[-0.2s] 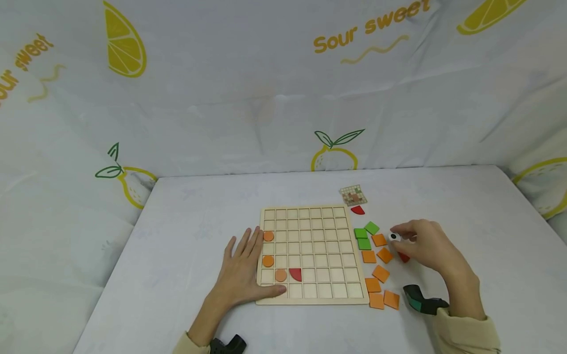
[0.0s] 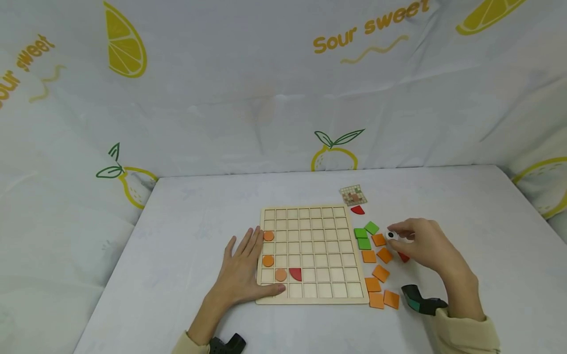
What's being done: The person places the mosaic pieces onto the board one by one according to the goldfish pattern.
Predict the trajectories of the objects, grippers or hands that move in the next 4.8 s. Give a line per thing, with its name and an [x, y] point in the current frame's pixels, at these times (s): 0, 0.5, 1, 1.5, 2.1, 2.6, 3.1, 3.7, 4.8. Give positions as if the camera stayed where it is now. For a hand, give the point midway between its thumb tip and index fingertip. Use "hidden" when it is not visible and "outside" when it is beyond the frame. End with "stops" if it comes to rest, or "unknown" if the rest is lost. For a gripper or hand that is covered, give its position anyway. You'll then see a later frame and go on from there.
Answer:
white eye tile: [392, 235] [381, 234] [350, 240] [313, 246] [295, 254] [294, 258] stops
right hand: [395, 240] [383, 239] [353, 244] [316, 249] [299, 256] [298, 261] [297, 263] [299, 262] [344, 249]

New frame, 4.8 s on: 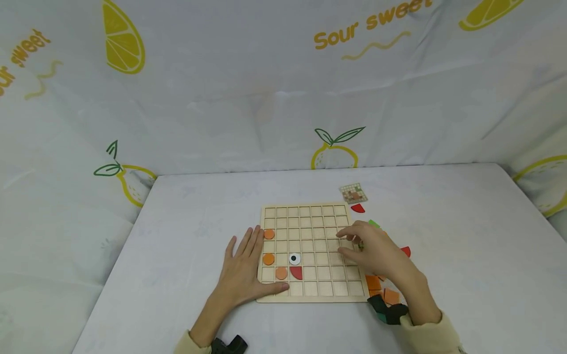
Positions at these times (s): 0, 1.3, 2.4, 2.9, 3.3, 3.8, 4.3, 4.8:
orange square tile: hidden [379, 238] [380, 239] [380, 239] [384, 234] [363, 232] [336, 232] [311, 234]
right hand: [344, 247] [385, 240] [382, 245] [381, 245] [385, 240] [365, 237] [339, 237] [315, 240]

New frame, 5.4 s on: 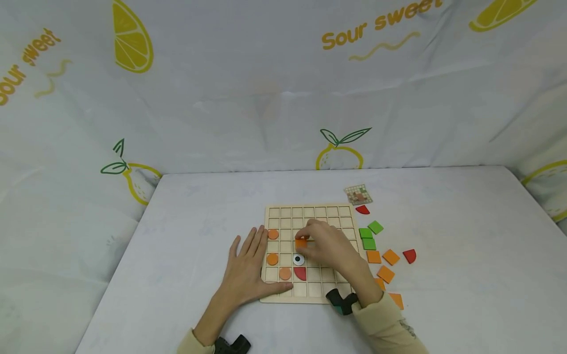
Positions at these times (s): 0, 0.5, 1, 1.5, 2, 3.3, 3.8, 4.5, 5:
right hand: [303, 247] [300, 248] [300, 249] [302, 249] [314, 245] [410, 257] stops

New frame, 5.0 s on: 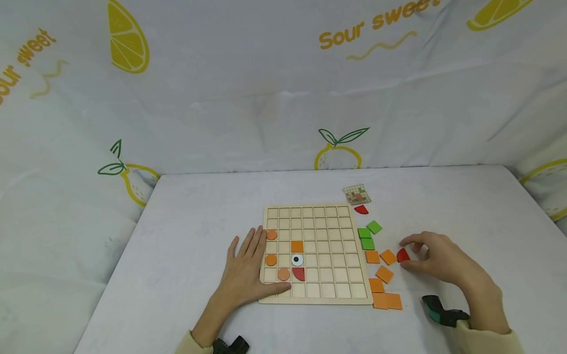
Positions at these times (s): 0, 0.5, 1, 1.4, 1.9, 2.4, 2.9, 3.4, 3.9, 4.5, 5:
red quarter-circle tile: [403, 256] [404, 255] [405, 251] [392, 240] [362, 231] [331, 230] [303, 232] [296, 234] stops
right hand: [408, 259] [410, 260] [410, 257] [397, 247] [366, 237] [337, 233] [309, 237] stops

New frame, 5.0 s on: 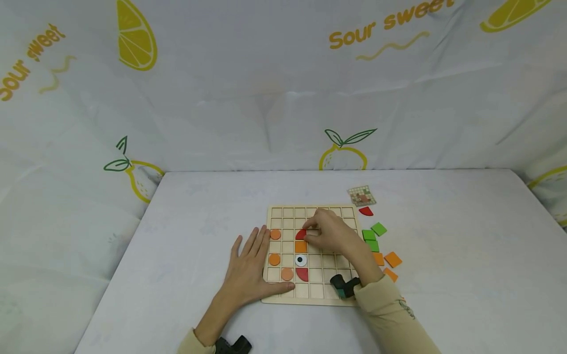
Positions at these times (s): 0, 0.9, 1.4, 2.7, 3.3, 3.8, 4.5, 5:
orange square tile: [377, 259] [377, 259] [377, 259] [377, 259] [378, 259] [377, 259] [375, 255] [362, 248]
right hand: [311, 236] [334, 233] [360, 241] [386, 266] [386, 266] [386, 267] [385, 262] [373, 255]

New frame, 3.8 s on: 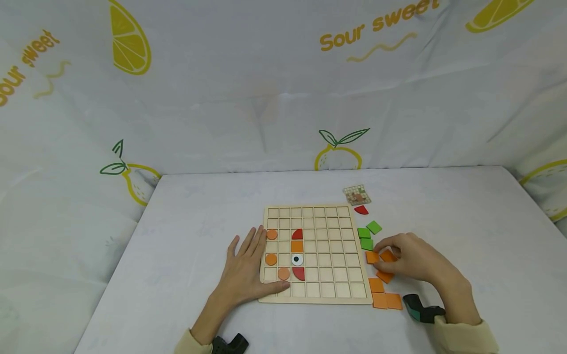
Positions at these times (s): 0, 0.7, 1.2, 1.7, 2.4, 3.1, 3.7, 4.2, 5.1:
orange square tile: [372, 257] [370, 253] [356, 247] [334, 241] [316, 243] [309, 246] stops
right hand: [381, 265] [379, 260] [368, 253] [344, 248] [325, 247] [318, 250] [318, 250] [318, 249] [326, 244]

